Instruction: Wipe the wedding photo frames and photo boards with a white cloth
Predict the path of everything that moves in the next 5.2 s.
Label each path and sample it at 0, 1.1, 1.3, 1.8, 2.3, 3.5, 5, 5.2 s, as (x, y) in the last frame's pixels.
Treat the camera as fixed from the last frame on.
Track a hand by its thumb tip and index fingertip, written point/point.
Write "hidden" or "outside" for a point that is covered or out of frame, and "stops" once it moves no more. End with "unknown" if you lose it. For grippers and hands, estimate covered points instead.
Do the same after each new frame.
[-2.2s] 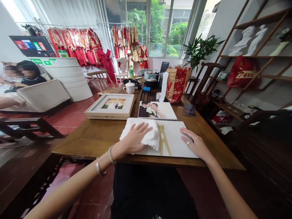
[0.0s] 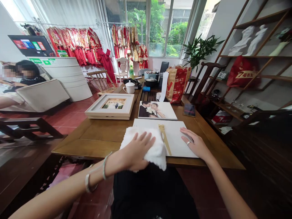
white cloth: (144, 147) (154, 127) (161, 128) (168, 144) (169, 140) (178, 161) (170, 161) (168, 145)
left hand: (144, 161)/(155, 140) (164, 131)/(164, 122) (170, 136)/(170, 126) (180, 161)/(176, 138) (178, 155)/(177, 134) (194, 183)/(190, 151) (184, 183)/(183, 151) (180, 160)/(177, 137)

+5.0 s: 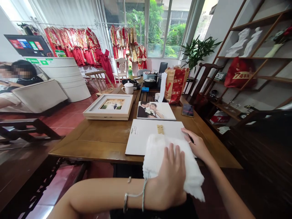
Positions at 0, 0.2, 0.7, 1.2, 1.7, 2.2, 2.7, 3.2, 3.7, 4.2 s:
white cloth: (172, 163) (169, 146) (162, 140) (160, 132) (148, 136) (150, 143) (147, 133) (137, 137) (131, 152) (130, 135)
left hand: (186, 185)/(184, 152) (181, 162)/(178, 138) (170, 155)/(170, 136) (169, 141)/(168, 130) (154, 147)/(159, 131) (154, 155)/(159, 137) (153, 143)/(159, 128) (144, 144)/(149, 128) (135, 166)/(145, 141) (138, 138)/(140, 124)

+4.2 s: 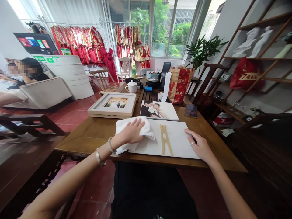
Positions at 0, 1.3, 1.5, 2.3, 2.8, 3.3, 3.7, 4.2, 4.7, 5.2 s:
white cloth: (134, 132) (146, 150) (146, 149) (148, 152) (154, 127) (162, 148) (167, 136) (176, 163) (170, 129) (176, 145)
left hand: (142, 135)/(144, 122) (148, 167)/(161, 141) (148, 166)/(162, 142) (154, 171)/(164, 143) (165, 132)/(166, 122) (173, 169)/(178, 143) (177, 149)/(178, 130) (192, 179)/(191, 152) (180, 139)/(180, 124) (188, 164)/(188, 141)

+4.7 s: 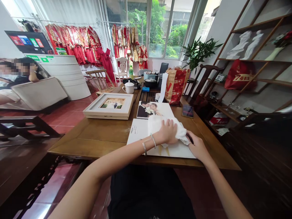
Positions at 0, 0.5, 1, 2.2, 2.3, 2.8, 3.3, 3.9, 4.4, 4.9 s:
white cloth: (166, 130) (172, 145) (172, 134) (172, 154) (172, 156) (166, 132) (165, 138) (147, 129) (146, 146) (144, 131)
left hand: (176, 139)/(176, 124) (184, 164)/(184, 141) (181, 145)/(182, 128) (186, 173)/(186, 146) (187, 176)/(186, 148) (175, 143)/(176, 126) (174, 151)/(175, 131) (154, 138)/(158, 123) (149, 162)/(158, 138) (153, 141)/(157, 126)

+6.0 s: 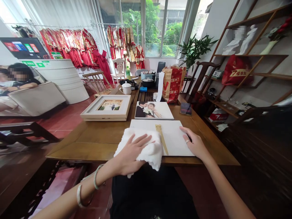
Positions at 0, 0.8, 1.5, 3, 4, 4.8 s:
white cloth: (139, 149) (147, 145) (152, 132) (165, 128) (164, 131) (162, 136)
left hand: (147, 160)/(156, 143) (156, 160)/(162, 139) (164, 145)/(166, 129) (177, 138)/(176, 126) (175, 142)/(173, 126) (172, 145)/(171, 130)

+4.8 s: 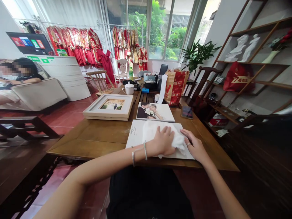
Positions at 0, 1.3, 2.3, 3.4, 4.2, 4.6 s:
white cloth: (164, 137) (152, 157) (148, 154) (130, 135) (99, 134) (99, 134)
left hand: (174, 147)/(173, 133) (157, 168)/(169, 145) (152, 172)/(163, 146) (135, 145)/(142, 129) (118, 157)/(130, 141) (133, 147)/(129, 136)

